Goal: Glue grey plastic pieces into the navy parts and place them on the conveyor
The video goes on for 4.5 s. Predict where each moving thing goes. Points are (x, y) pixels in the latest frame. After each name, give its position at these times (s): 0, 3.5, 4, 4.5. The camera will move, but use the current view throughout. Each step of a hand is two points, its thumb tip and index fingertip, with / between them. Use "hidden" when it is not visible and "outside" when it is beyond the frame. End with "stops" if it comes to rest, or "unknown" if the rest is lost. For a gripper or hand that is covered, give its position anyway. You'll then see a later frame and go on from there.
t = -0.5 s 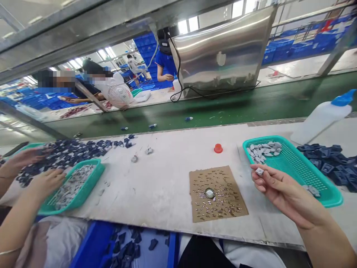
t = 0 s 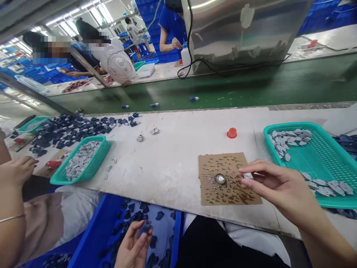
grey plastic piece: (248, 176) (197, 103) stops
navy plastic part: (144, 229) (193, 102) stops
grey plastic piece: hidden hidden (298, 170) (262, 183)
left hand: (146, 227)/(146, 219) (137, 153)/(131, 147) unknown

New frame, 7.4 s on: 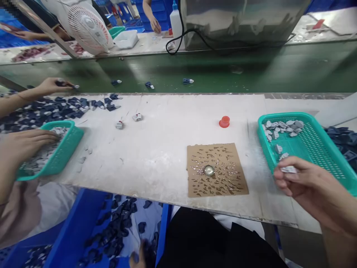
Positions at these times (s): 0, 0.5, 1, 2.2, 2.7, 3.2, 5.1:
grey plastic piece: hidden (241, 174) (236, 172) hidden (217, 183) (194, 81) (142, 81)
navy plastic part: hidden hidden (141, 251) (208, 187) (207, 181) (189, 82) (137, 82)

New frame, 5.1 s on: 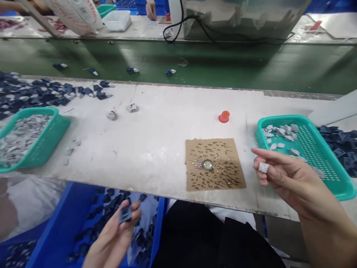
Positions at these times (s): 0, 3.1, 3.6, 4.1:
grey plastic piece: (264, 167) (188, 71) stops
navy plastic part: (125, 214) (184, 68) stops
left hand: (122, 217)/(123, 205) (176, 83)/(171, 77) (144, 229)/(141, 224) (136, 234)/(131, 230)
right hand: (264, 170)/(254, 156) (263, 152)/(257, 144) unknown

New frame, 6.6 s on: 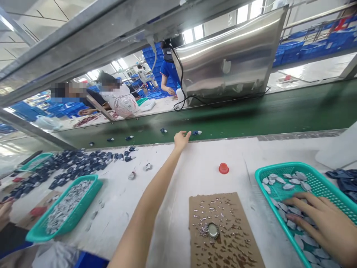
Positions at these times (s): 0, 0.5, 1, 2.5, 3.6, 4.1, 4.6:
grey plastic piece: hidden (302, 217) (266, 226) (228, 258) (170, 143) stops
navy plastic part: hidden hidden outside outside (166, 144) stops
grey plastic piece: hidden hidden hidden hidden hidden (292, 230) (246, 234)
right hand: (288, 216)/(280, 206) (300, 230)/(303, 220) (254, 246)/(247, 225) outside (285, 216)/(282, 213) (293, 236)/(284, 219) (243, 242)/(242, 223)

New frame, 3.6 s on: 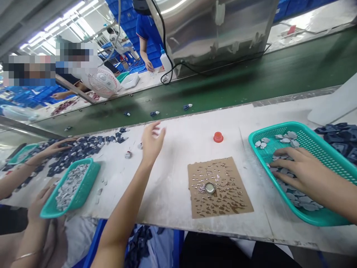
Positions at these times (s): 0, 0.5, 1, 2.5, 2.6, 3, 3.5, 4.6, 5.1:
grey plastic piece: hidden (279, 176) (241, 184) hidden (206, 229) (211, 214) (195, 102) (179, 110) (179, 110)
navy plastic part: hidden hidden hidden (191, 229) (192, 232) (198, 215) (191, 105) (175, 111) (175, 111)
right hand: (271, 169)/(268, 169) (277, 182)/(271, 171) (234, 193)/(234, 179) unknown

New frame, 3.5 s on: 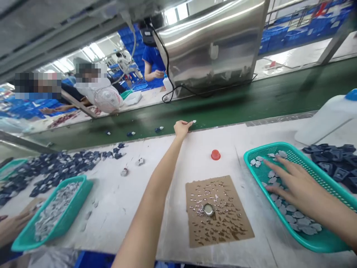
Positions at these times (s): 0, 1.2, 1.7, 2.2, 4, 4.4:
grey plastic piece: (194, 121) (179, 129) stops
navy plastic part: (190, 124) (176, 130) stops
grey plastic piece: hidden hidden (272, 157) (255, 205) outside (181, 263)
navy plastic part: hidden hidden hidden outside outside (188, 256)
right hand: (268, 184)/(264, 165) (272, 179)/(275, 179) (268, 161)/(272, 161) (254, 207)/(245, 194) outside/(199, 267) (182, 260)/(175, 266)

